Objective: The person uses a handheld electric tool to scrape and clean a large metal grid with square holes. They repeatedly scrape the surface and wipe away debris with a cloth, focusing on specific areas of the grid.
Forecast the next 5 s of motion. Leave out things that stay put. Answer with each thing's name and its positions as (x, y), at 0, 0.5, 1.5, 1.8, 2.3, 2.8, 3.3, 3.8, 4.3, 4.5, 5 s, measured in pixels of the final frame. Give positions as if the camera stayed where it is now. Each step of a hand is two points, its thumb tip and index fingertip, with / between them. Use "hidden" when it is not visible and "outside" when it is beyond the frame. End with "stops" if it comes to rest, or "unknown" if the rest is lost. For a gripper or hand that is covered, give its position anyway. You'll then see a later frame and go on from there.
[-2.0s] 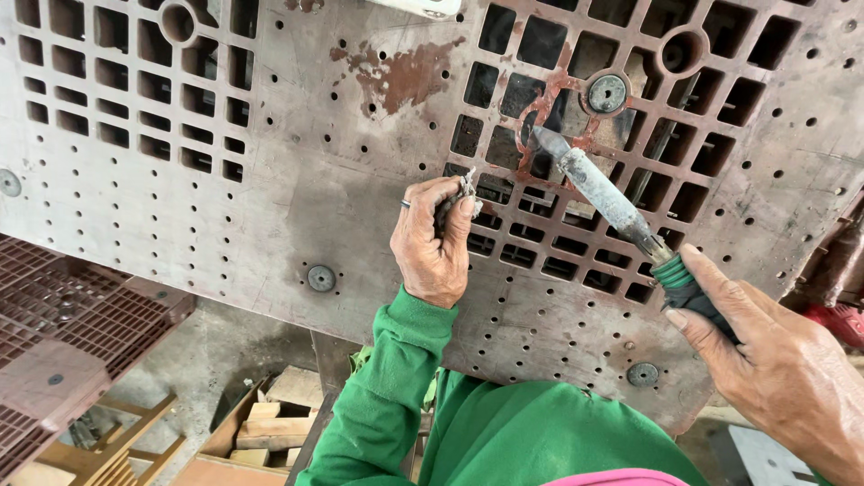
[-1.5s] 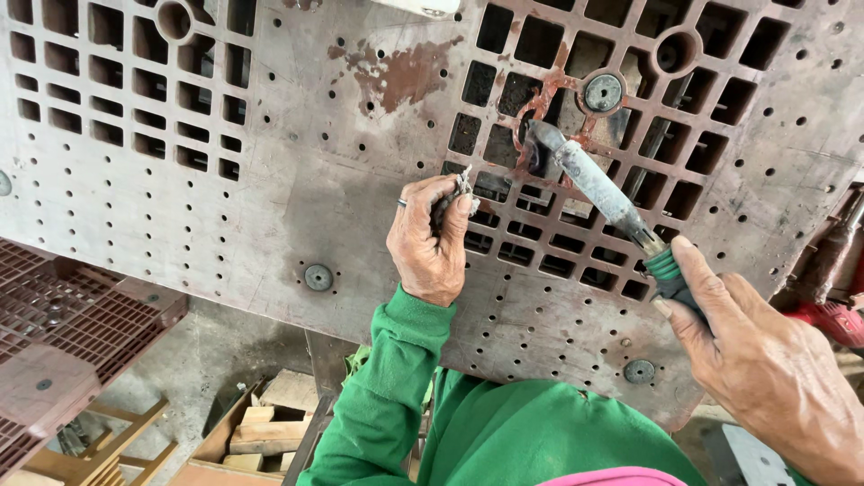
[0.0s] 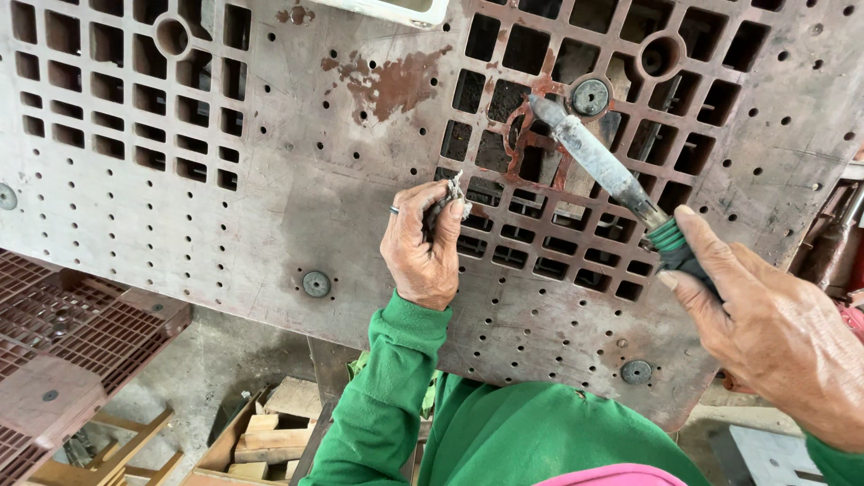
soldering iron with green handle: (629, 193) (636, 195) (689, 274) outside outside outside hidden hidden hidden hidden hidden
small grey rag: (450, 201) (449, 198) (516, 113) (541, 190) (597, 288) (579, 292) (647, 250) outside hidden hidden hidden
dark wooden chair: (331, 398) (331, 398) (331, 398) (331, 398) (331, 398) (331, 398) (331, 398) (331, 398) (331, 398) (331, 398) outside
left hand: (461, 201)/(444, 191) (462, 201)/(444, 188) (521, 117)/(516, 101) (538, 205)/(537, 193) (596, 291)/(588, 277) (580, 287)/(572, 271) (635, 248)/(632, 228) outside (358, 371)/(345, 362) (304, 476)/(288, 474) outside
right hand: (669, 284)/(688, 210) (673, 284)/(695, 211) (713, 360)/(739, 295) outside outside outside outside (709, 170)/(761, 132) unknown

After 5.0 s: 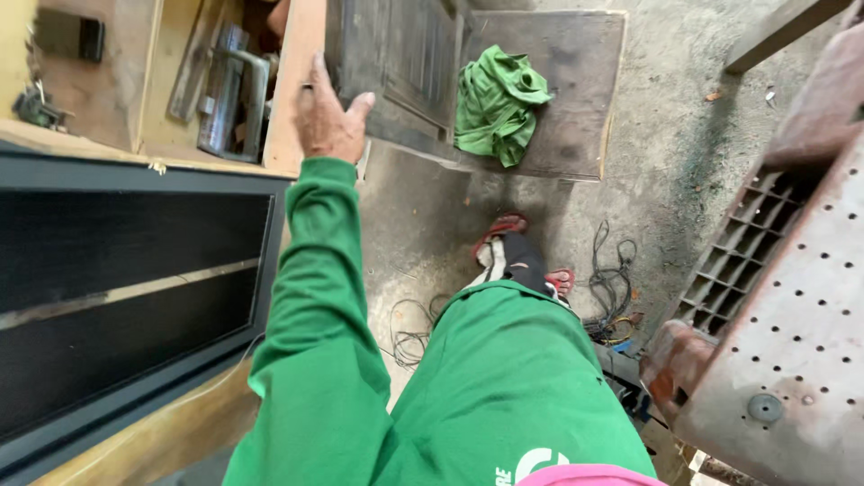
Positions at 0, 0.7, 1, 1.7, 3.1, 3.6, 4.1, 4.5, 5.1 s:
large grey-brown grid pallet: (790, 317) (790, 317) (790, 317) (790, 317) (790, 317) (790, 317) outside outside outside
dark wooden chair: (459, 84) (526, 171) (521, 139) (490, 131) (492, 218) stops
left hand: (369, 101)/(310, 57) (494, 196)/(451, 156) (510, 138)/(462, 102) (433, 69)/(365, 14) (466, 210)/(457, 171) outside outside outside outside
right hand: (684, 399)/(706, 381) (547, 322)/(546, 287) (495, 233)/(515, 182) (514, 251)/(514, 212) outside unknown

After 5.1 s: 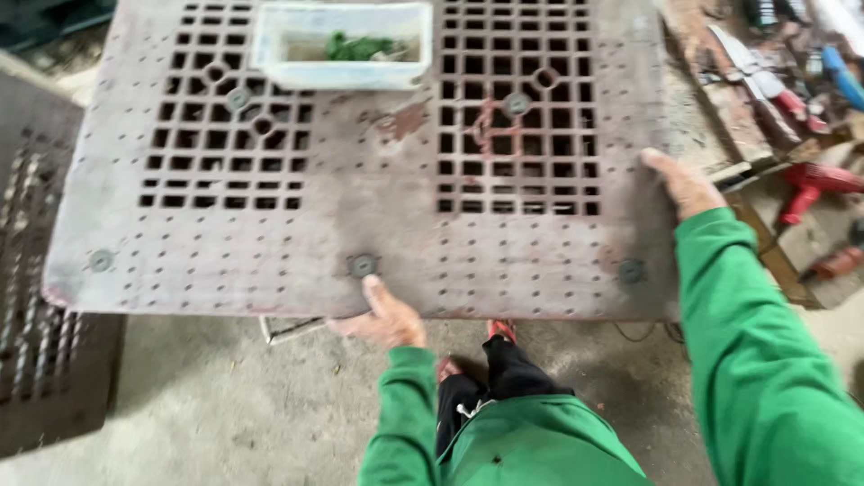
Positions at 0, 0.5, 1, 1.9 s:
large grey-brown grid pallet: (371, 142) (372, 149) (318, 203) (438, 224)
left hand: (367, 282)/(326, 320) (329, 261)/(275, 270) (518, 266)/(490, 231) (429, 258)/(415, 246)
right hand: (652, 164)/(640, 176) (630, 252)/(620, 247) (458, 362)/(443, 351) (676, 209)/(653, 197)

